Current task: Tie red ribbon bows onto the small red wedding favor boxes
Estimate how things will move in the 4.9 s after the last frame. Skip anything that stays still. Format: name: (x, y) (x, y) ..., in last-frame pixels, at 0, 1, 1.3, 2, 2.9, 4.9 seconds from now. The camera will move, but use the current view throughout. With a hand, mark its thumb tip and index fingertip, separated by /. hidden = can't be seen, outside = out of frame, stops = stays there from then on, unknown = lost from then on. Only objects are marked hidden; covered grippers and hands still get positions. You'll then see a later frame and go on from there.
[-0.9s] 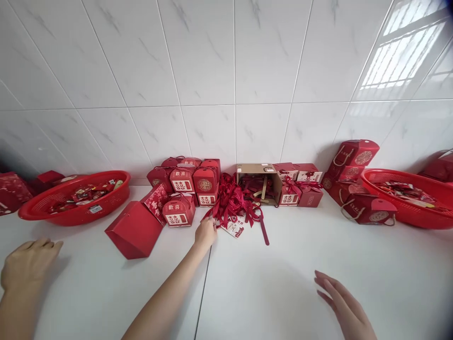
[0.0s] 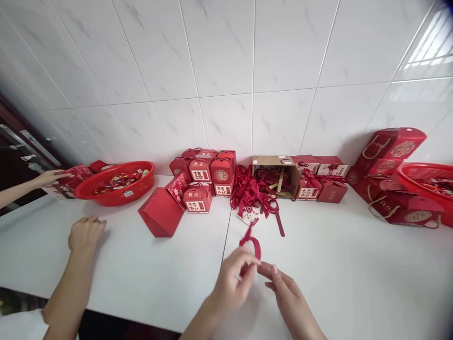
red satin ribbon: (252, 245) (298, 307) (295, 319) (311, 325) (297, 308) hidden
red favor box with cream label and cord handles: (197, 197) (209, 209) (248, 252) (270, 265) stops
left hand: (251, 263)/(259, 264) (215, 214)/(209, 203) (253, 263)/(244, 240) (237, 269)/(227, 282) (227, 279)/(216, 268) (148, 225)/(180, 227)
right hand: (272, 266)/(257, 269) (365, 284)/(359, 284) (298, 263)/(304, 272) (302, 264)/(322, 276) (288, 280)/(286, 313) unknown

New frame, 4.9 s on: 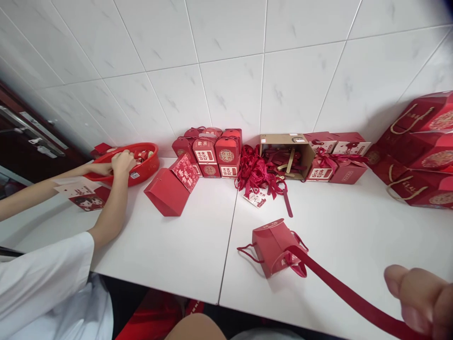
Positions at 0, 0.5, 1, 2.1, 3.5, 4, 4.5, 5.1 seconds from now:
red satin ribbon: hidden hidden hidden (281, 229) (263, 238) (282, 251) (283, 249) (295, 250)
red favor box with cream label and cord handles: (276, 247) (276, 247) (276, 247) (278, 249) (292, 259) (288, 260) (284, 256) (283, 256)
left hand: (146, 202)/(183, 205) (230, 207)/(237, 197) (280, 237)/(279, 250) (258, 229)/(254, 226) (242, 227)/(240, 236) (274, 240)/(269, 237) (247, 236)/(234, 251) (253, 233)/(249, 238)

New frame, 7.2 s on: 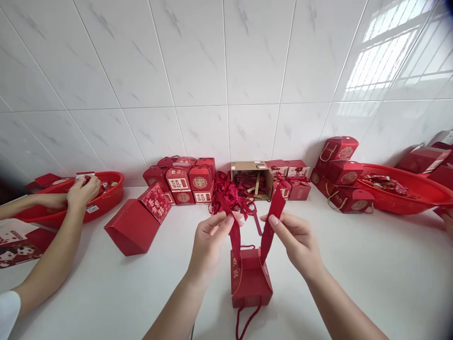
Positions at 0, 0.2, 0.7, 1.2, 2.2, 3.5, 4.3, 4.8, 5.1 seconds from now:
red satin ribbon: (268, 234) (251, 207) (251, 235) (230, 240) (277, 262) (275, 242) (250, 246) (254, 253) (254, 269)
red favor box with cream label and cord handles: (251, 278) (251, 278) (250, 277) (251, 274) (251, 274) (255, 265) (252, 267) (254, 269) (254, 274)
left hand: (233, 216)/(242, 220) (245, 218)/(249, 238) (248, 228)/(248, 245) (222, 253)/(223, 237) (227, 287)/(233, 304) (219, 224)/(220, 223) (245, 242)/(243, 228) (218, 256)/(215, 248) (209, 280)/(207, 275)
right hand: (270, 218)/(263, 231) (261, 213)/(253, 218) (263, 236)/(250, 242) (287, 242)/(276, 239) (288, 234)/(291, 233) (290, 217)/(288, 218) (265, 245)/(251, 245) (299, 243)/(291, 235) (310, 271)/(310, 265)

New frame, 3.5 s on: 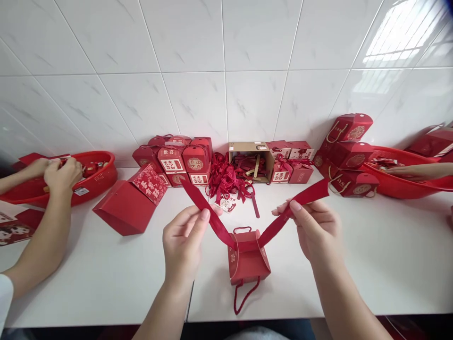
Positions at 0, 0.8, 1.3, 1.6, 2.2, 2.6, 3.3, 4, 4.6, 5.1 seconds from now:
red satin ribbon: (273, 230) (243, 233) (249, 236) (248, 249) (246, 247) (248, 249) (248, 248) (247, 252) (240, 252) (241, 254)
red favor box with cream label and cord handles: (248, 257) (246, 258) (248, 254) (249, 255) (247, 254) (249, 254) (251, 260) (251, 261) (238, 260) (237, 263)
left hand: (209, 210)/(211, 209) (239, 230)/(237, 214) (211, 240)/(208, 233) (204, 260)/(201, 256) (241, 259)/(231, 248) (220, 245)/(218, 261) (240, 252)/(257, 238) (243, 254)/(251, 259) (216, 249)/(217, 257) (217, 242)/(217, 249)
right hand: (291, 203)/(289, 204) (261, 233)/(245, 233) (297, 228)/(289, 219) (305, 252)/(304, 246) (258, 248)/(261, 235) (281, 249)/(285, 248) (247, 252)/(246, 253) (256, 262)/(250, 260) (270, 265)/(271, 267) (272, 270)/(270, 273)

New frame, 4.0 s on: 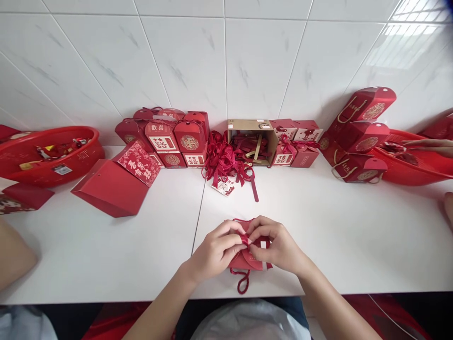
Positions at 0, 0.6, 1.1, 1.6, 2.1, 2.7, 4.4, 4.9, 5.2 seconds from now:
red satin ribbon: (246, 241) (238, 240) (239, 242) (238, 241) (231, 242) (229, 237) (287, 123) (294, 123) (294, 123)
red favor box with cream label and cord handles: (249, 248) (234, 247) (234, 250) (234, 249) (236, 249) (236, 250) (288, 134) stops
red satin ribbon: hidden hidden hidden hidden hidden hidden hidden (238, 172) (229, 175)
left hand: (240, 241)/(249, 246) (211, 235)/(213, 243) (212, 228)/(212, 234) (209, 242)/(212, 241) (220, 240)/(230, 241) (219, 241)/(224, 246) unknown
right hand: (253, 249)/(247, 247) (267, 251)/(269, 254) (270, 256)/(268, 260) (276, 242)/(281, 233) (239, 239)/(233, 240) (240, 238)/(236, 242) (285, 137)/(291, 124) (249, 169)/(250, 162) (230, 179)/(228, 175)

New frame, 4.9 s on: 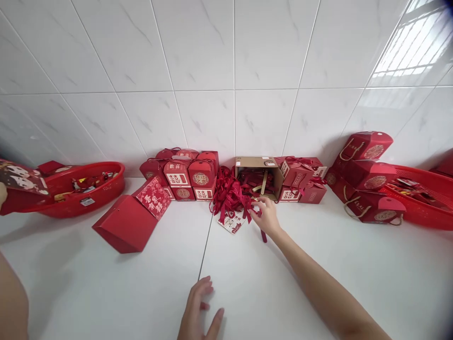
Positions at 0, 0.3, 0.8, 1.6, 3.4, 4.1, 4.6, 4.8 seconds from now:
red satin ribbon: (247, 210) (238, 212) (238, 224) (248, 309) (303, 327) (285, 298) (278, 291) (257, 286)
red favor box with round gold emblem: (203, 172) (203, 172) (203, 172) (203, 172) (238, 273) (254, 298) (255, 300) (253, 301)
left hand: (214, 307)/(210, 287) (214, 309)/(210, 290) (215, 310)/(212, 291) (233, 308)/(235, 310) (225, 298)/(209, 236) (246, 309)/(255, 288) (249, 280)/(254, 289) (239, 270)/(244, 283)
right hand: (258, 206)/(259, 199) (239, 217)/(237, 212) (234, 233)/(235, 227) (259, 300)/(260, 299) (397, 311)/(395, 312) (279, 279)/(278, 277) (262, 279)/(255, 255) (253, 280)/(245, 264)

